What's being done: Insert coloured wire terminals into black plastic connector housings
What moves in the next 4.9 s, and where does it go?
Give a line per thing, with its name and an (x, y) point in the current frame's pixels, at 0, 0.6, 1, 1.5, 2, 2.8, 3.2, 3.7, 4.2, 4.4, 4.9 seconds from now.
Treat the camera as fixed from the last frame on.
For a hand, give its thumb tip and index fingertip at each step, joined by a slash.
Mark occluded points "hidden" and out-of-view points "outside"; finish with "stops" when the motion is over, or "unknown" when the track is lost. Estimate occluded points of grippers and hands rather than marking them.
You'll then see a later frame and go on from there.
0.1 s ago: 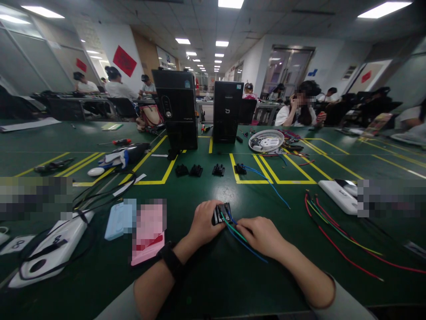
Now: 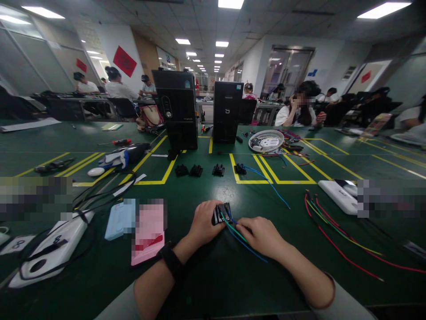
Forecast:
long blue wire: (236, 223) (248, 232) (255, 220) (250, 231) (255, 220) (255, 221) (250, 230) (256, 221) stops
right hand: (238, 225)/(239, 231) (235, 229)/(228, 226) (243, 217)/(238, 217) (238, 227)/(230, 224) (246, 216)/(239, 214) (246, 219)/(240, 218) (238, 226)/(230, 224) (246, 218)/(240, 218) stops

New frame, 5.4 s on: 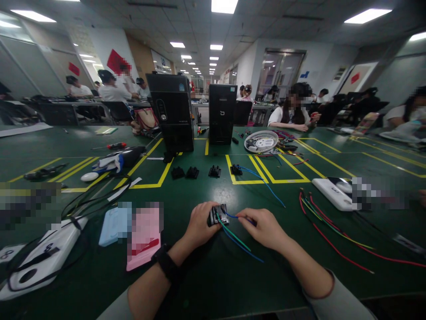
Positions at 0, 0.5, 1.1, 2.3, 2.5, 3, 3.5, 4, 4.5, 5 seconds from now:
long blue wire: (252, 221) (250, 226) stops
right hand: (241, 220)/(236, 220) (240, 226)/(234, 226) (235, 227)/(233, 230) (234, 229)/(231, 231) (238, 225)/(236, 227) (234, 228)/(232, 231) (236, 225)/(234, 229) (235, 228)/(234, 233) (235, 228)/(235, 234) (235, 226)/(233, 230)

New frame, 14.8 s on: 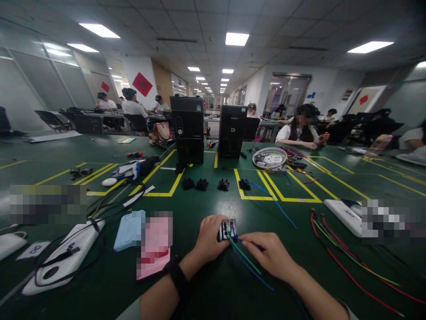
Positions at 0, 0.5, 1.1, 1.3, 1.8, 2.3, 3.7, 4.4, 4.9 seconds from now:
long blue wire: (258, 247) (263, 243) (264, 240) (290, 238) (292, 249) (284, 219) (252, 191) (251, 190) (248, 187)
short blue wire: (250, 269) (251, 270) (248, 264) (249, 264) (250, 265) (249, 263) (248, 260) stops
right hand: (246, 243)/(237, 242) (251, 238)/(244, 238) (257, 235)/(249, 232) (275, 222)/(271, 213) (282, 206)/(279, 204) (258, 186)/(256, 186) (228, 182)/(229, 180) (227, 180)/(229, 180) (226, 184)/(224, 179)

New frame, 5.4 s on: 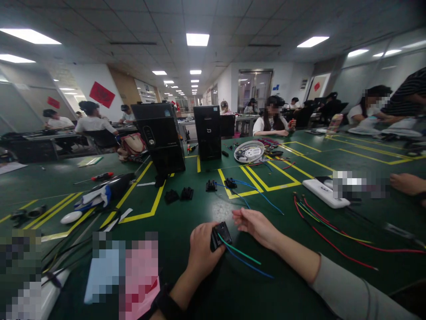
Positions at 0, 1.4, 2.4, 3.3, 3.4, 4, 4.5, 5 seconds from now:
short blue wire: (248, 264) (249, 266) (250, 277) (246, 273) (247, 273) (231, 245) (230, 244) (231, 248)
right hand: (240, 210)/(233, 216) (231, 233)/(234, 235) (226, 259)/(228, 256) (228, 252)/(219, 246) (227, 255)/(219, 246) (229, 244)/(225, 247) (232, 246)/(233, 250) (233, 249)/(236, 258)

